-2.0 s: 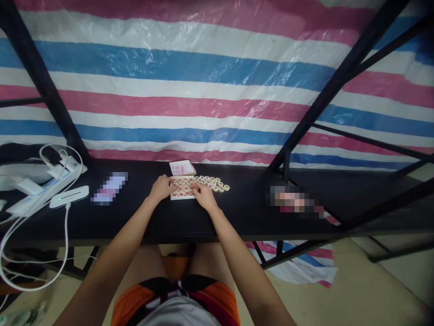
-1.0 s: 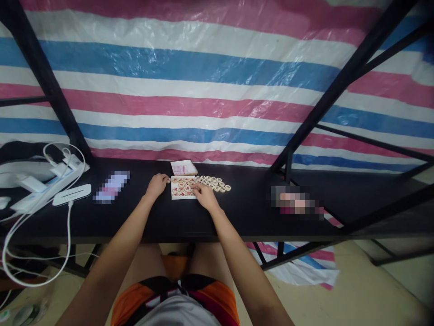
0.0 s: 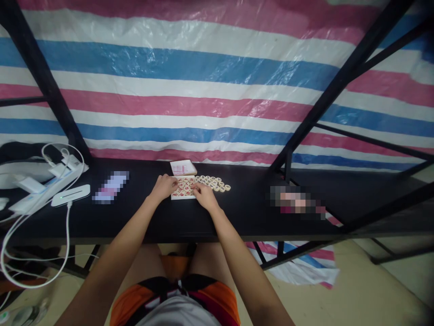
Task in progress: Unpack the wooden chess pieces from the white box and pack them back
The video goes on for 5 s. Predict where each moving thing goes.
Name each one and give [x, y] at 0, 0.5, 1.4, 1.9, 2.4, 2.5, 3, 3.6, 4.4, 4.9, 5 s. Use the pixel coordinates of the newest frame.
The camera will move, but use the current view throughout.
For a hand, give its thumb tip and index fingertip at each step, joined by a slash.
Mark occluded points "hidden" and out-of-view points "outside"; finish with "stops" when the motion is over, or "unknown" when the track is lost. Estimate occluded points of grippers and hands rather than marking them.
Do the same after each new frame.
round wooden chess piece: hidden hidden hidden hidden [174, 184] [173, 179] [160, 180] hidden hidden hidden hidden
left hand: [178, 186]/[179, 186] [161, 181]/[162, 182] [174, 184]/[175, 184] [180, 189]/[176, 188] [178, 188]/[177, 188] [175, 181]/[174, 181] [160, 179]/[159, 180] [174, 173]/[175, 175] [182, 179]/[182, 183] [179, 181]/[182, 182] [178, 180]/[181, 181]

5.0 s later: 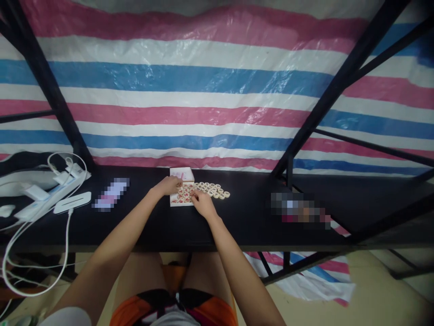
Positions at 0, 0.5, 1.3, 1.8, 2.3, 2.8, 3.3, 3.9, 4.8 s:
round wooden chess piece: [180, 184] [160, 192] hidden hidden hidden hidden [160, 192] stops
round wooden chess piece: hidden hidden hidden [175, 199] [174, 197] [164, 191] [154, 190] [154, 188] [155, 186]
left hand: [177, 187]/[180, 187] [160, 194]/[159, 193] [169, 194]/[170, 195] [179, 202]/[176, 201] [179, 202]/[175, 201] [168, 189]/[167, 191] [152, 185]/[151, 188] [155, 187]/[152, 188] [180, 200]/[177, 202]
right hand: [193, 196]/[189, 196] [193, 196]/[189, 195] [195, 194]/[191, 194] [196, 190]/[194, 191] [199, 192]/[194, 193] [194, 192]/[193, 193] [195, 192]/[193, 193] [196, 195]/[191, 196] [195, 195]/[188, 186]

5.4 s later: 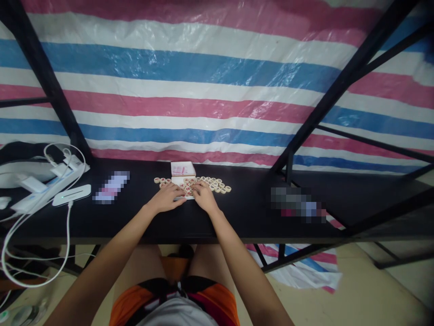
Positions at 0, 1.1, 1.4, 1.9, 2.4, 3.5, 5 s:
round wooden chess piece: hidden hidden hidden hidden [183, 192] [181, 192] [156, 184]
left hand: [185, 200]/[186, 196] [187, 204]/[189, 199] [188, 203]/[188, 200] [186, 199]/[185, 200] [185, 196]/[183, 198] [182, 195]/[182, 195] [157, 184]/[160, 178]

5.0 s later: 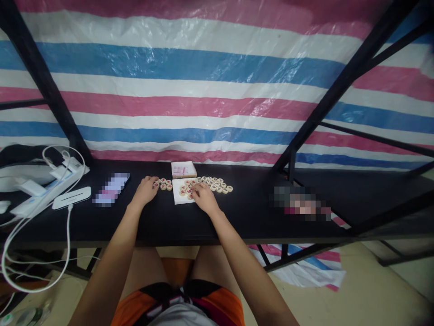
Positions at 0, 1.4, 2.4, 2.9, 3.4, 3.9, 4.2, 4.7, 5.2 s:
round wooden chess piece: hidden [183, 188] [150, 183] stops
round wooden chess piece: hidden hidden hidden hidden hidden hidden [184, 193] [168, 187] [166, 189]
left hand: [157, 185]/[160, 179] [183, 191]/[184, 191] [150, 182]/[152, 180] [164, 182]/[166, 182] [181, 191]/[182, 191] [184, 192]/[184, 194] [184, 195]/[184, 195] [170, 187]/[171, 182] [169, 190]/[169, 190]
right hand: [195, 191]/[190, 190] [198, 191]/[200, 191] stops

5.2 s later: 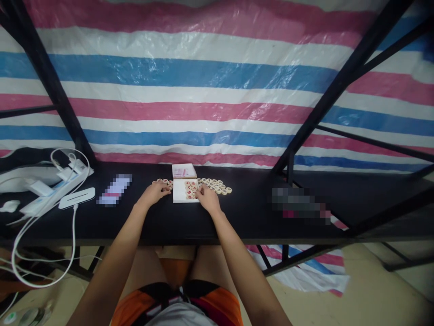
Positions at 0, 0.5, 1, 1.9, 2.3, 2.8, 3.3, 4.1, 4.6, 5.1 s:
round wooden chess piece: hidden hidden [190, 189] [161, 190] stops
round wooden chess piece: hidden hidden hidden hidden hidden [190, 196] [190, 191] [179, 188] [166, 194] [167, 193]
left hand: [170, 191]/[170, 191] [189, 196]/[192, 195] [190, 193]/[191, 195] [162, 196]/[164, 196] [162, 194]/[164, 192] [175, 201]/[177, 200] [174, 200]/[176, 201] [150, 195]/[151, 194] [159, 198]/[162, 199] [165, 199]/[169, 197]
right hand: [199, 192]/[199, 193] [199, 192]/[198, 192] [198, 192]/[198, 192] [198, 192]/[199, 193] [198, 192]/[198, 192] [193, 195]/[192, 195] [191, 189]/[191, 191] [178, 189]/[180, 189] [169, 194]/[169, 194] [186, 194]/[185, 196]

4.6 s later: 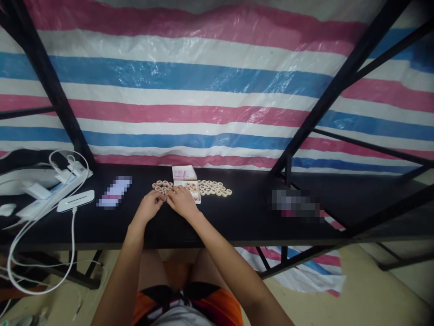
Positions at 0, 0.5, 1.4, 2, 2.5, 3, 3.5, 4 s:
round wooden chess piece: hidden hidden [184, 200] [182, 203] [180, 202] [161, 199] [156, 195] [153, 192]
left hand: [160, 200]/[162, 201] [165, 201]/[169, 199] [173, 205]/[175, 205] [180, 207]/[177, 209] [180, 205]/[183, 203] [163, 200]/[162, 198] [157, 196]/[154, 193] [153, 193]/[152, 198]
right hand: [169, 196]/[169, 196] [186, 196]/[186, 197] [182, 202]/[183, 199] [185, 204]/[183, 202] [184, 202]/[182, 203] [197, 197]/[195, 196] [196, 197]/[196, 202] [189, 200]/[189, 200]

